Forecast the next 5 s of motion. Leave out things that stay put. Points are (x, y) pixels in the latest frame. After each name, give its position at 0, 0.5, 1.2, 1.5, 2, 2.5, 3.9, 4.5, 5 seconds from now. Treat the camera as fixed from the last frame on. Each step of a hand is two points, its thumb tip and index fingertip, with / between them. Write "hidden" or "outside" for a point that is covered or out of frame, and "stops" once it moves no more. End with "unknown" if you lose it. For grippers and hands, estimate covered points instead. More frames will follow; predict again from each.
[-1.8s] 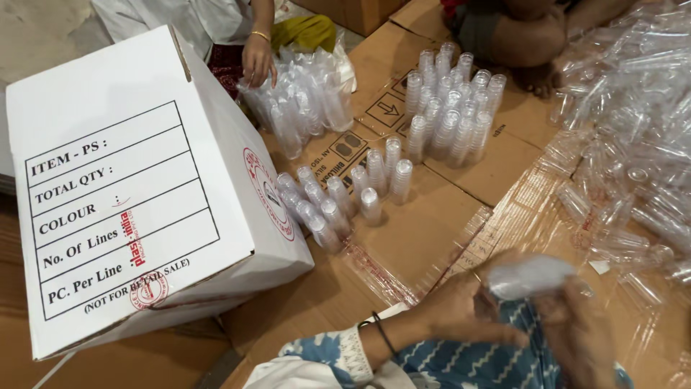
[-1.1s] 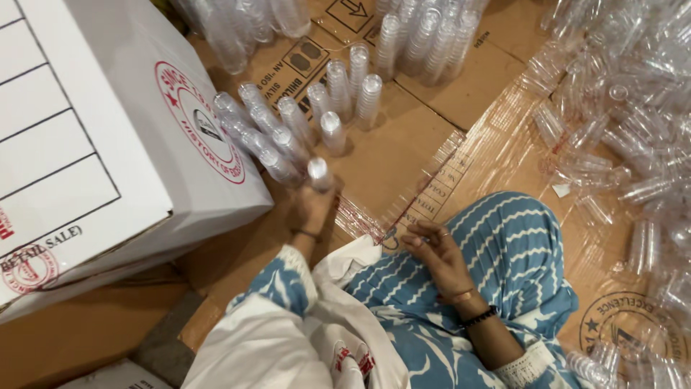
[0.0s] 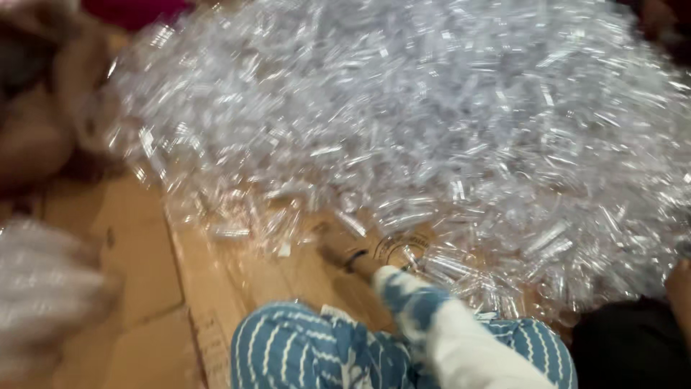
stack of clear plastic cups: hidden (354, 288) (342, 266) (349, 268) (349, 278) (462, 274) (479, 372) (465, 384) (463, 360)
right hand: (331, 244)/(331, 236) (377, 276)/(370, 259) (390, 217)/(403, 195) (390, 230)/(394, 205) (386, 239)/(386, 222) (492, 274)/(485, 268) (537, 372)/(527, 356) (512, 362)/(511, 350) (492, 346)/(497, 341)

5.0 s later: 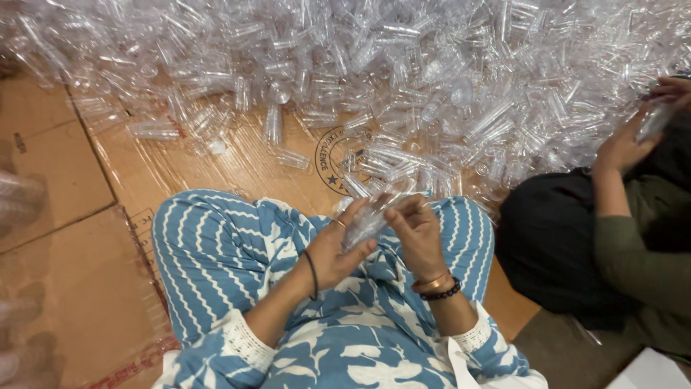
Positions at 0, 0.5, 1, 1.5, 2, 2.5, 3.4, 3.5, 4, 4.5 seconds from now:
stack of clear plastic cups: (369, 220) (322, 221) (370, 182) (349, 216) (353, 205) (352, 209) (355, 213) (355, 214) (355, 216) (356, 230)
left hand: (371, 247)/(362, 201) (290, 177)/(275, 148) (359, 232)/(349, 188) (344, 242)/(328, 197) (334, 235)/(328, 206) (339, 239)/(323, 201) (335, 241)/(333, 219) (334, 239)/(335, 219) (312, 213)/(336, 221) (337, 231)/(348, 237)
right hand: (397, 207)/(404, 204) (348, 252)/(340, 223) (382, 222)/(398, 185) (391, 183)/(378, 189) (418, 190)/(399, 173) (405, 205)/(402, 197) (386, 213)/(395, 197) (384, 213)/(397, 194) (367, 227)/(402, 188) (372, 227)/(396, 203)

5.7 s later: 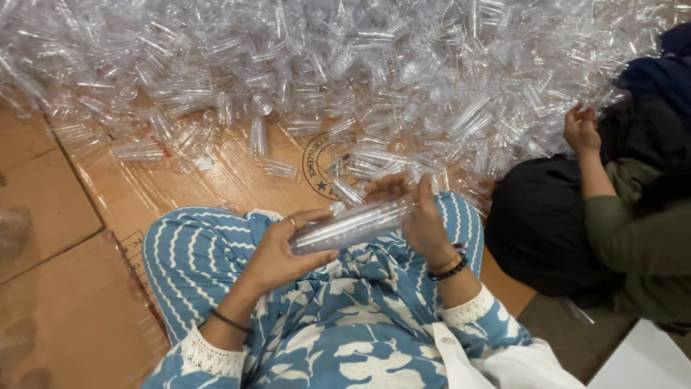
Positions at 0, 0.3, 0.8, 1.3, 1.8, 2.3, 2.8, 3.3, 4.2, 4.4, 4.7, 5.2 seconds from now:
stack of clear plastic cups: (354, 226) (344, 233) (272, 239) hidden hidden hidden hidden hidden hidden hidden hidden hidden
stack of clear plastic cups: hidden hidden hidden hidden hidden (261, 157) (268, 177) (321, 218) (281, 214) (311, 218) (330, 216) (247, 196)
left hand: (334, 257)/(330, 217) (336, 253)/(327, 213) (330, 246)/(315, 215) unknown
right hand: (431, 173)/(384, 182) (401, 199)/(382, 209) (339, 214)/(323, 206) (343, 196)/(346, 193) (268, 174)/(260, 158) (268, 147)/(265, 139) (295, 133)/(301, 124) (348, 182)/(338, 182) (327, 267)/(324, 235) (334, 257)/(336, 220) (344, 243)/(348, 204) (345, 231)/(327, 226)

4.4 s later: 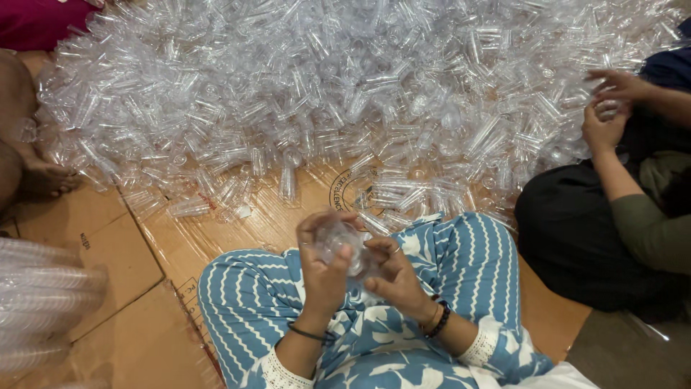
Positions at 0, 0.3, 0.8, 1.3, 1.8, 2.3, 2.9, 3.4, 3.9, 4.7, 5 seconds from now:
stack of clear plastic cups: (343, 246) (360, 242) (285, 233) (290, 234) (304, 232) (312, 231) (382, 224) (382, 249) (382, 267) (381, 254) (368, 244)
left hand: (349, 245)/(329, 215) (368, 259)/(329, 207) (268, 222)/(255, 205) (259, 209)/(285, 206) (284, 206)/(297, 207) (302, 204)/(308, 201) (370, 238)/(370, 231) (374, 264)/(367, 240) (381, 260)/(384, 253) (350, 256)/(366, 248) (364, 273)/(351, 236)
right hand: (369, 282)/(368, 247) (376, 267)/(377, 230) (378, 257)/(360, 254) (373, 252)/(371, 231) (360, 265)/(356, 249) (377, 203)/(376, 191) (404, 231)/(405, 199) (408, 265)/(399, 219) (410, 264)/(395, 221) (398, 256)/(401, 210) (417, 233)/(411, 209)

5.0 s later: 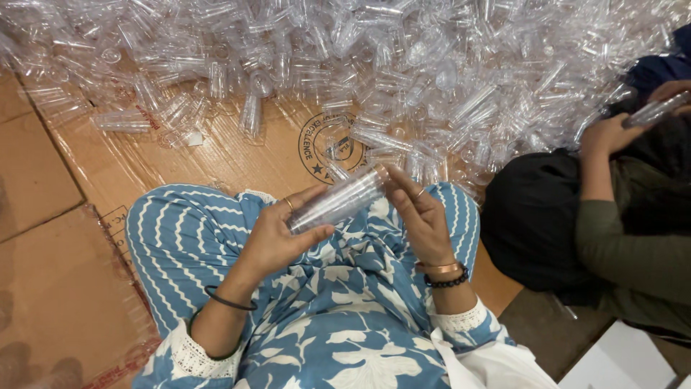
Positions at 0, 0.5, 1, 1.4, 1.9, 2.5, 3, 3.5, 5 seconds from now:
stack of clear plastic cups: (339, 201) (340, 204) (344, 201) (326, 241) (239, 153) (302, 171) (312, 187) (269, 197) outside
left hand: (330, 231)/(322, 188) (333, 235)/(325, 189) (337, 235)/(325, 190) (318, 236)/(335, 218) (223, 133)/(236, 122) (299, 179)/(297, 153) (291, 211)/(297, 182) (256, 237)/(236, 196) (130, 375)/(107, 382)
right hand: (394, 197)/(392, 170) (387, 199)/(392, 177) (361, 208)/(391, 168) (341, 249)/(352, 203) (344, 101)/(355, 105) (336, 152)/(330, 134) (353, 186)/(352, 170) (312, 178)/(309, 175) (153, 328)/(143, 309)

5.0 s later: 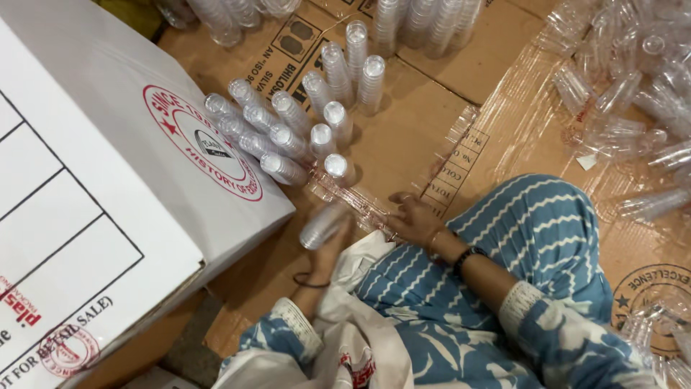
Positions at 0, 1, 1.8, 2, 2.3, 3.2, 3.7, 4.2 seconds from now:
stack of clear plastic cups: (323, 143) (318, 129) (306, 97) (306, 88) (305, 79) (302, 62) stops
stack of clear plastic cups: (340, 171) (339, 149) (324, 119) (319, 110) (315, 104) (313, 88) stops
stack of clear plastic cups: (323, 226) (311, 157) (300, 134) (295, 125) (290, 112) (290, 101) (289, 97) (313, 160)
cluster of clear plastic cup stacks: (287, 117) (288, 113) (279, 91) (275, 85) (272, 79) stops
left hand: (352, 222)/(342, 208) (327, 153)/(303, 142) (323, 138)/(292, 137) (318, 132)/(284, 129) (313, 122)/(270, 119) (311, 123)/(294, 126) (313, 112)/(284, 104) (363, 170)/(343, 166)
right hand: (387, 217)/(393, 197) (341, 170)/(356, 131) (333, 139)/(352, 99) (332, 136)/(348, 95) (332, 137)/(343, 110) (363, 165)/(357, 147) (363, 167)/(358, 150) (364, 187)/(361, 144)

